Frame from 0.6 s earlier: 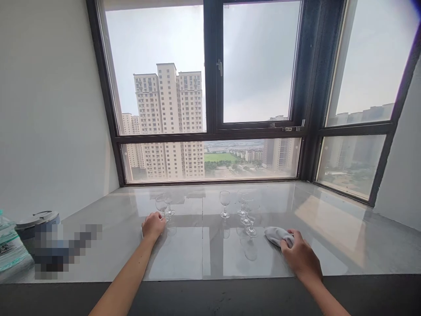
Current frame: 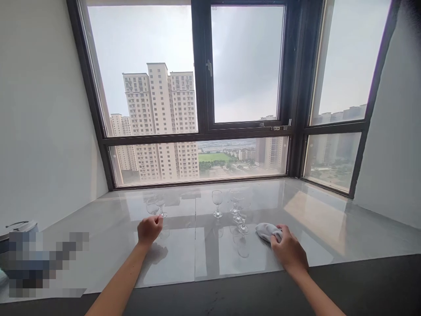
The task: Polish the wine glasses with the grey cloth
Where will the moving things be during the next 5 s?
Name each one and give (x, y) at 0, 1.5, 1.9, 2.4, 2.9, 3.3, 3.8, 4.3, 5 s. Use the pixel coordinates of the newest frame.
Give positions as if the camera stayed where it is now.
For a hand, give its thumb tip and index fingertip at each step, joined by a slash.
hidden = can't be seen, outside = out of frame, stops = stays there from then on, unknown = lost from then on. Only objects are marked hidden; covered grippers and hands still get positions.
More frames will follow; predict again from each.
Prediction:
clear wine glass: (218, 202) (142, 222) stops
clear wine glass: (242, 218) (242, 218) (242, 218) (242, 218) (242, 218) (240, 216) (215, 217) (181, 205) (179, 204)
left hand: (159, 217)/(159, 229) (149, 245)/(151, 240) (151, 240)/(152, 235) (151, 240)/(153, 234) (173, 248)/(173, 239) (254, 243)/(249, 228) (221, 248)/(222, 238) (187, 223)/(186, 218) (219, 229)/(214, 220)

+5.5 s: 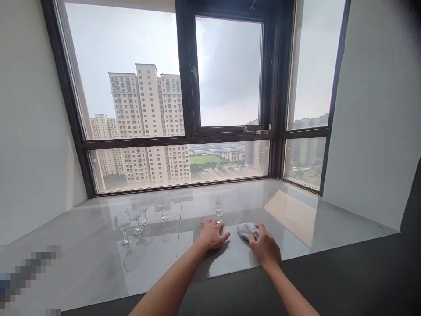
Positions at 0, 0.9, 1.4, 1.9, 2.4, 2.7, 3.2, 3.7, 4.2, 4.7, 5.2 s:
clear wine glass: (219, 212) (160, 217) stops
clear wine glass: (218, 204) (218, 204) (218, 204) (220, 204) (206, 213) (180, 225) (154, 230) stops
left hand: (230, 234)/(225, 224) (171, 233)/(166, 226) (171, 233)/(163, 225) (232, 222)/(224, 212) (218, 234)/(211, 227) (190, 250)/(188, 242) (161, 247)/(163, 244) (158, 251)/(161, 241) (161, 252)/(161, 238) (125, 243)/(129, 240) (139, 244)/(136, 239)

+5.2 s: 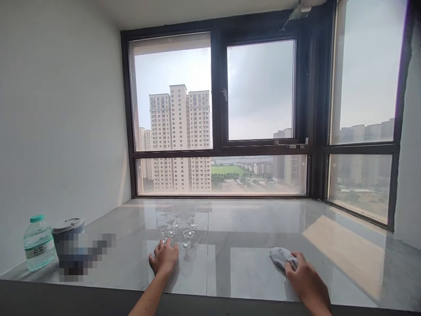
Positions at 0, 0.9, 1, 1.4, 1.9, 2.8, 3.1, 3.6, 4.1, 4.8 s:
grey cloth: (282, 257) (282, 256) (282, 257) (283, 257) (282, 256) (270, 252) (236, 245) (229, 243) (237, 238) (224, 247)
clear wine glass: (187, 234) (186, 235) (187, 235) (187, 236) (213, 244) (226, 232) (220, 229) (226, 245) (221, 232) (212, 226)
left hand: (173, 245)/(170, 240) (186, 250)/(185, 253) (187, 250)/(185, 253) (187, 251)/(187, 252) (211, 255)/(216, 258) (215, 242)/(219, 239) (210, 241)/(214, 237) (214, 247)/(222, 247) (211, 238)/(214, 239) (219, 237)/(215, 242)
right hand: (291, 260)/(290, 256) (292, 260)/(290, 256) (292, 260)/(291, 255) (293, 259)/(298, 247) (293, 259)/(298, 246) (282, 262)/(275, 240) (247, 253)/(242, 232) (237, 246)/(235, 231) (244, 243)/(245, 229) (230, 251)/(229, 230)

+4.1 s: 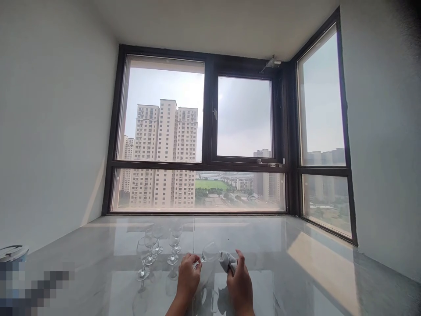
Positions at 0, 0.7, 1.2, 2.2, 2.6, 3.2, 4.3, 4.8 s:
grey cloth: (227, 262) (213, 274) (220, 280) (223, 280) (223, 280) (223, 280) (206, 269) (212, 260)
clear wine glass: (173, 249) (173, 249) (173, 249) (173, 249) (174, 247) (177, 246) (202, 247) (208, 261)
clear wine glass: (209, 255) (199, 248) (209, 263) (221, 248) (240, 247) (249, 246) stops
left hand: (198, 263)/(201, 264) (207, 261)/(202, 268) (217, 275)/(213, 280) (187, 254)/(190, 260) (177, 254)/(175, 247) (177, 257)/(180, 253) (187, 263)/(194, 255) (194, 272)/(201, 270)
right hand: (234, 267)/(235, 250) (219, 278)/(218, 252) (217, 275)/(221, 251) (223, 243)/(237, 235) (239, 235)/(255, 232) (244, 239)/(261, 237) (219, 276)/(214, 251) (221, 264)/(222, 247)

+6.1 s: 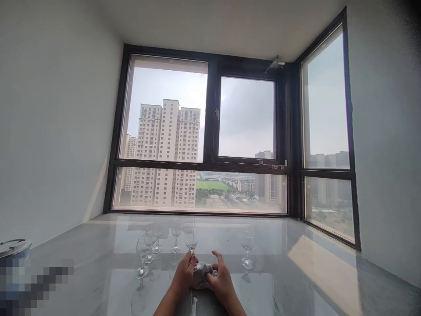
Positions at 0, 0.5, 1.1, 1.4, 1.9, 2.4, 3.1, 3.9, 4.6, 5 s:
grey cloth: (201, 275) (209, 284) (212, 283) (212, 277) (205, 277) (205, 277) (197, 278) (205, 272) (212, 276) (219, 269)
clear wine glass: (143, 255) (143, 255) (143, 255) (143, 255) (143, 255) (143, 253) (145, 254) (194, 252) (202, 267) (206, 280)
clear wine glass: (191, 244) (203, 262) (223, 262) (242, 257) (249, 251) (247, 248) stops
left hand: (196, 253)/(196, 263) (205, 270)/(206, 277) (204, 280)/(206, 259) (199, 275)/(201, 271) (171, 253)/(166, 245) (160, 252)/(143, 248) (159, 257)/(139, 257) (179, 264)/(186, 248) (186, 272)/(199, 260) (192, 279)/(206, 272)
right hand: (209, 273)/(211, 251) (208, 261)/(219, 245) (220, 253)/(236, 244) (233, 253)/(250, 248) (246, 257)/(261, 253) (245, 255)/(258, 248) (207, 290)/(206, 259) (217, 278)/(213, 253) (216, 270)/(217, 250) (222, 263)/(226, 250)

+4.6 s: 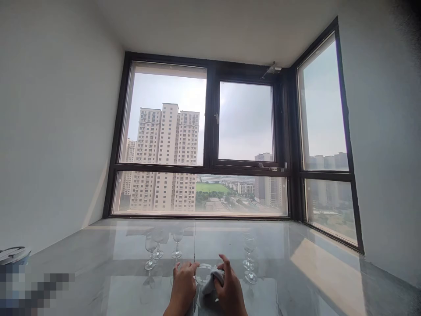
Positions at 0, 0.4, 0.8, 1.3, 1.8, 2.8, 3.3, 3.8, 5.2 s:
grey cloth: (214, 283) (221, 276) (222, 277) (212, 280) (218, 274) (226, 277) (214, 284) (211, 296) (220, 297)
clear wine glass: (204, 274) (208, 287) (209, 278) (207, 262) (210, 262) (211, 264) (198, 256) (191, 260) (242, 258)
left hand: (188, 279)/(200, 266) (194, 287)/(208, 279) (195, 281)/(204, 274) (199, 273)/(202, 278) (196, 275)/(203, 267) (204, 274)/(205, 280) (206, 264)/(204, 273) (208, 266)/(205, 272) (212, 294)/(214, 270)
right hand: (218, 276)/(219, 256) (224, 269)/(227, 255) (226, 268)/(229, 256) (220, 273)/(223, 255) (223, 266)/(229, 253) (227, 263)/(234, 255) (215, 277)/(221, 253) (211, 275)/(225, 250) (237, 259)/(252, 252)

